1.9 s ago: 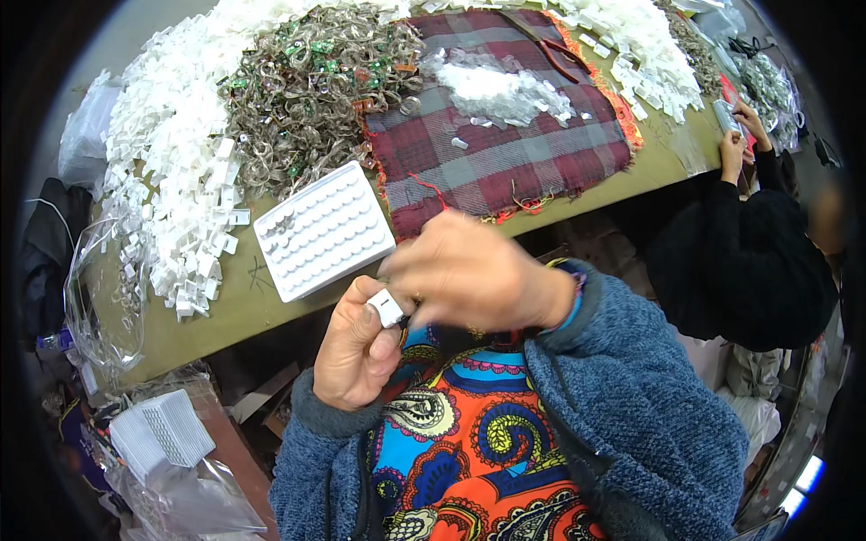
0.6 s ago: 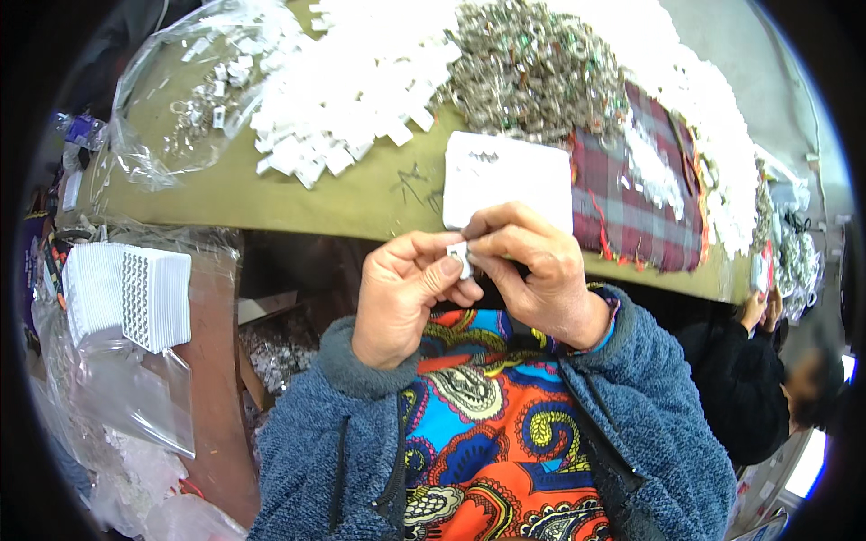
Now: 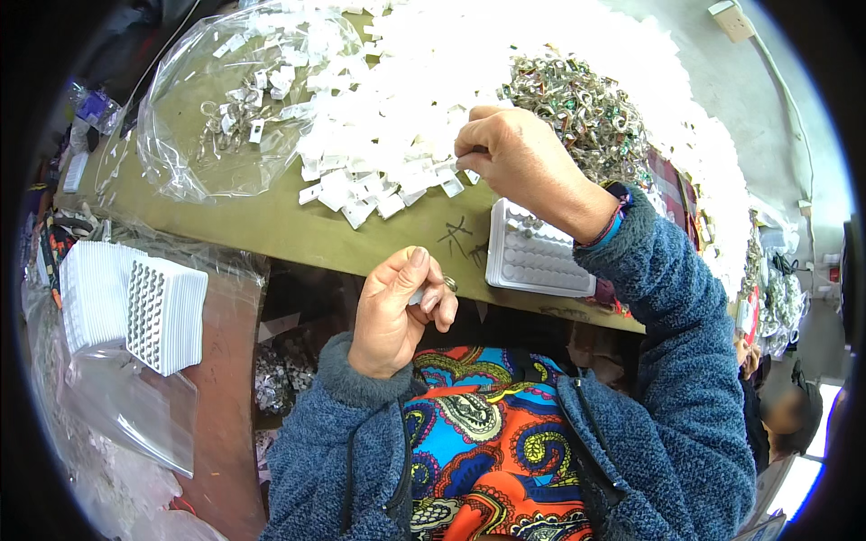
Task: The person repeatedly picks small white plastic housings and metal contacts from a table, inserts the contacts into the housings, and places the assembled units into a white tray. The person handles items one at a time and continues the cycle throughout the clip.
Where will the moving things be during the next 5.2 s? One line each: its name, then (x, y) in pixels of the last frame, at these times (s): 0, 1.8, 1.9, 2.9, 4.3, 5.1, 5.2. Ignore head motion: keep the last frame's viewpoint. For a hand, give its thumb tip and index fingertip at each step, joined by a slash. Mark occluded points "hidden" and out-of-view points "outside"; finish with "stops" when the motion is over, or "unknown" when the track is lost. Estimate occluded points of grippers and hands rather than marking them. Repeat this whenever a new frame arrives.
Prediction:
white plastic housing: (417, 295) (460, 258) (458, 254) (471, 282) (451, 318) (466, 291) (465, 278)
metal contact with small circuit board: hidden (533, 107) (538, 101) (492, 299) (476, 320) (475, 311) (474, 299)
left hand: (413, 251)/(436, 281) (448, 261)/(467, 251) (446, 258)/(465, 248) (461, 299)/(474, 279) (475, 328)/(455, 306) (454, 303)/(463, 288) (454, 295)/(460, 281)
right hand: (466, 160)/(467, 154) (539, 114)/(547, 112) (545, 107)/(551, 105) (499, 306)/(498, 302) (492, 321)/(496, 318) (553, 261)/(552, 251) (545, 244)/(541, 231)

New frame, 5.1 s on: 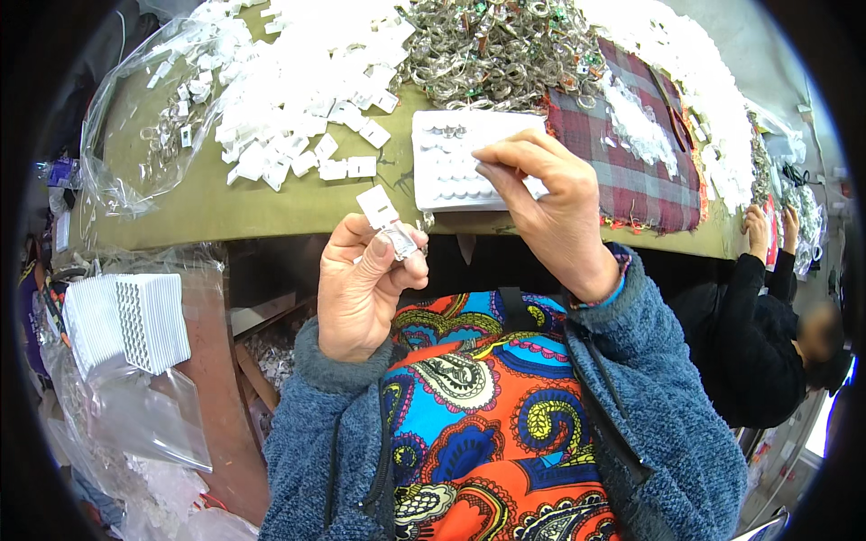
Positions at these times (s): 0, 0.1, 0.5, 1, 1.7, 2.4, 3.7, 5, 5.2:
white plastic housing: (387, 223) (387, 211) (386, 199) (397, 192) (401, 195) (396, 204) (438, 239) (504, 264) (516, 269)
metal contact with small circuit board: (403, 243) (403, 232) (399, 218) (409, 210) hidden hidden hidden hidden hidden
left hand: (372, 238)/(386, 222) (375, 231)/(386, 216) (376, 218)/(389, 202) (379, 211)/(398, 192) (397, 222)/(412, 209) (392, 216)/(401, 215) (440, 266)/(445, 262) (484, 235)/(504, 253) (493, 237)/(512, 251)
right hand: (488, 169)/(481, 157) (476, 154)/(465, 140) (461, 153)/(461, 137) (441, 181)/(430, 167) (429, 250)/(397, 211) (481, 144)/(462, 120) (435, 245)/(442, 235) (501, 293)/(525, 271) (551, 258)/(567, 239)

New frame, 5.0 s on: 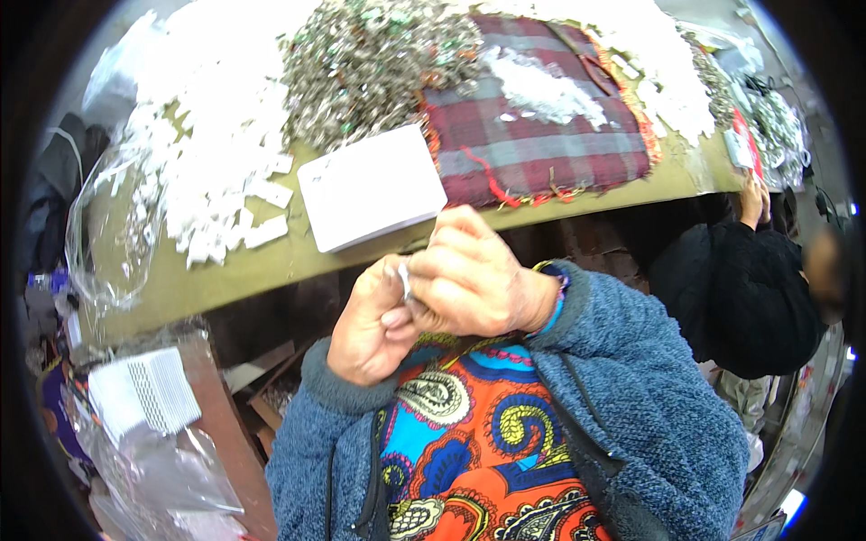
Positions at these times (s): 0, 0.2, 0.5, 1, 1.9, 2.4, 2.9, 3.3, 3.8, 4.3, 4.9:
white plastic housing: (403, 280) (416, 281) (443, 283) (411, 263) (310, 291) (259, 250) hidden hidden hidden hidden hidden
white plastic housing: hidden hidden hidden (367, 283) (290, 316) (282, 310) (279, 258) (279, 243) (278, 242) (294, 268) (306, 301)
metal contact with small circuit board: hidden hidden hidden hidden hidden hidden hidden (324, 20) outside (329, 278) (324, 270)
small clear plastic tab: (507, 118) (507, 118) (507, 119) (447, 189) hidden hidden hidden hidden hidden hidden hidden
left hand: (377, 259)/(409, 269) (380, 259)/(412, 264) (420, 264)/(442, 268) (383, 262)/(409, 240) (289, 291)/(301, 261) (256, 285)/(288, 271) (269, 274)/(290, 251) (271, 257)/(291, 238) (273, 255)/(287, 238) (277, 289)/(309, 252) (301, 321)/(327, 285)
right hand: (408, 308)/(417, 283) (450, 261)/(452, 238) (510, 127)/(508, 116) (465, 186)/(461, 181) (317, 279)/(308, 269) (288, 250)/(274, 246) (338, 107)/(328, 104) (328, 15)/(333, 17) outside (335, 263)/(335, 260) (332, 264)/(323, 262)

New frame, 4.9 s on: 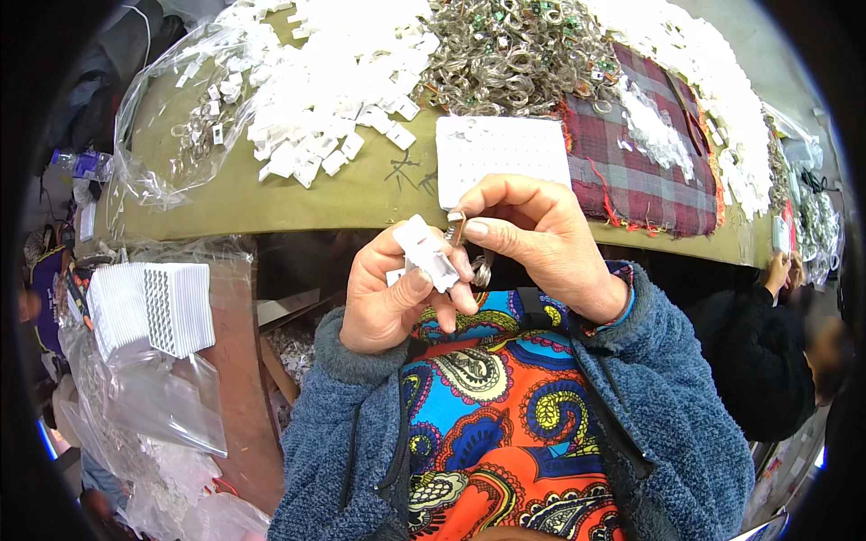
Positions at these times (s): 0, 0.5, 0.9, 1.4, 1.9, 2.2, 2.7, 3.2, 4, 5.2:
white plastic housing: (426, 253) (420, 229) (420, 224) (418, 221) (400, 238) (403, 244) (411, 256) (411, 251) (410, 241) (420, 239)
white plastic housing: (395, 277) (396, 259) (393, 258) (396, 260) (386, 263) (383, 270) (388, 286) (391, 279) (394, 267) (395, 272)
metal contact with small circuit board: (457, 227) (443, 236) (439, 241) (442, 231) (424, 240) (433, 243) (442, 251) (443, 248) (443, 243) (448, 252)
left hand: (420, 272)/(450, 243) (419, 249)/(432, 217) (420, 242)/(433, 220) (419, 238)/(430, 221) (426, 249)/(419, 223) (427, 250)/(412, 234) (445, 261)/(424, 241) (435, 258)/(419, 240) (434, 249)/(420, 232) (423, 247)/(433, 223)
right hand: (471, 225)/(457, 219) (453, 240)/(452, 230) (442, 254)/(447, 240) (445, 262)/(443, 240) (451, 271)/(430, 242) (461, 254)/(457, 241) (471, 255)/(471, 250) (469, 252)/(467, 247) (459, 254)/(458, 250) (459, 252)/(465, 243)

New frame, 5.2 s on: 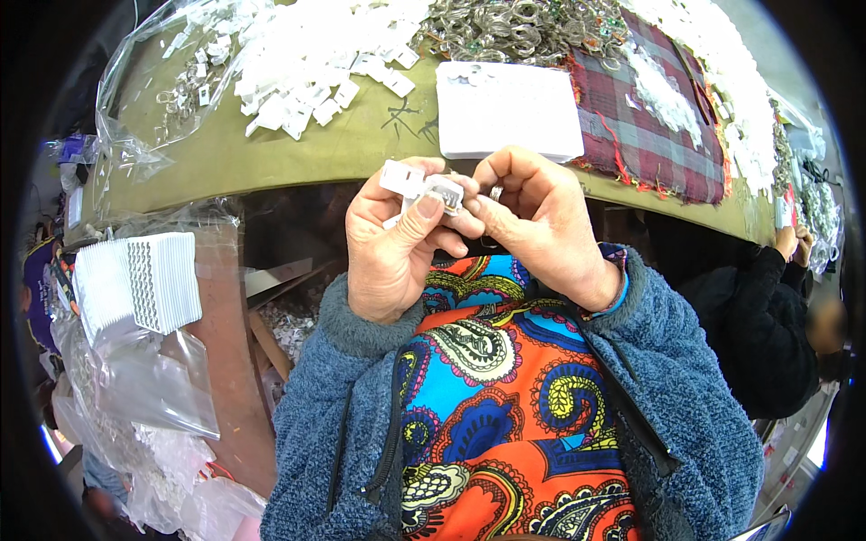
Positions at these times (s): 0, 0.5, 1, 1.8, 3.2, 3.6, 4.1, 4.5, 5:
white plastic housing: (421, 185) (448, 191) (457, 178) (415, 152) (401, 162) (399, 156) (411, 159) (418, 169) (445, 189)
white plastic housing: (392, 222) (422, 205) (425, 212) (394, 171) hidden hidden (388, 184) (398, 198) (419, 210)
metal contact with small circuit board: (452, 200) (461, 212) (447, 194) (427, 170) hidden hidden hidden hidden hidden
left hand: (425, 194)/(435, 169) (438, 203)/(452, 183) (457, 206)/(461, 185) (402, 169)/(414, 153) (403, 173)/(414, 161) (400, 166)/(413, 151) (398, 179)/(413, 159) (409, 187)/(425, 174) (443, 209)/(450, 196)
right hand: (464, 200)/(470, 192) (497, 209)/(496, 189) (484, 187)/(490, 174) (501, 77)/(476, 61) (495, 88)/(486, 51) (488, 99)/(478, 72) (440, 171)/(427, 153) (437, 188)/(416, 172) (439, 179)/(435, 153)

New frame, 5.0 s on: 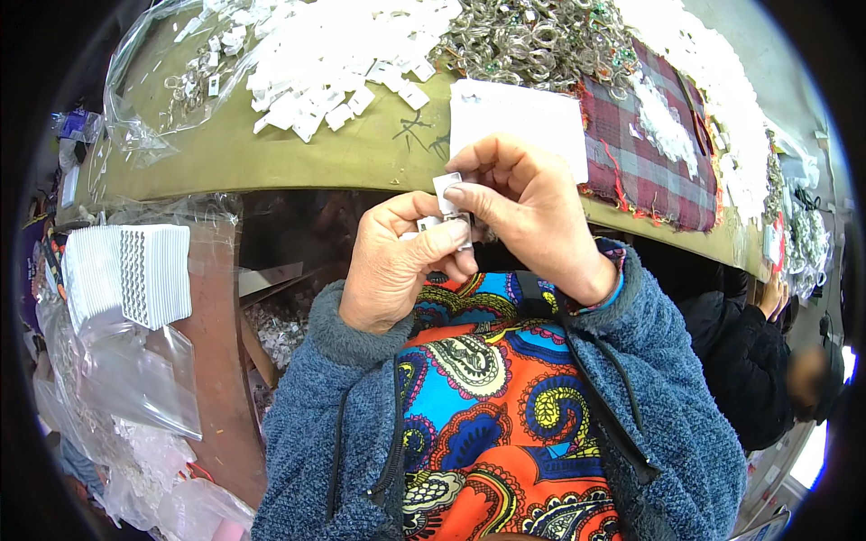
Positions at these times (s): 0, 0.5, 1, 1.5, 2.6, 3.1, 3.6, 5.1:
white plastic housing: (453, 206) (483, 225) (543, 225) (573, 216) (569, 244) (577, 257) (551, 224) hidden
white plastic housing: (426, 225) (465, 222) (503, 220) (538, 219) (552, 232) (562, 240) (521, 214) hidden
small clear plastic tab: hidden hidden (640, 135) (640, 135) (640, 135) (626, 132) (572, 208) hidden
left hand: (450, 225)/(458, 213) (442, 205)/(489, 204) (527, 204)/(542, 222) (564, 220)/(567, 214) (563, 240)/(571, 229) (577, 246)/(579, 244) (531, 220)/(547, 194) (366, 103)/(367, 96)
right hand: (450, 196)/(446, 169) (495, 262)/(485, 211) (549, 259)/(569, 227) (570, 227)/(590, 207) (642, 182)/(647, 178) (626, 141)/(629, 140) (571, 222)/(578, 211) (570, 197)/(571, 187)

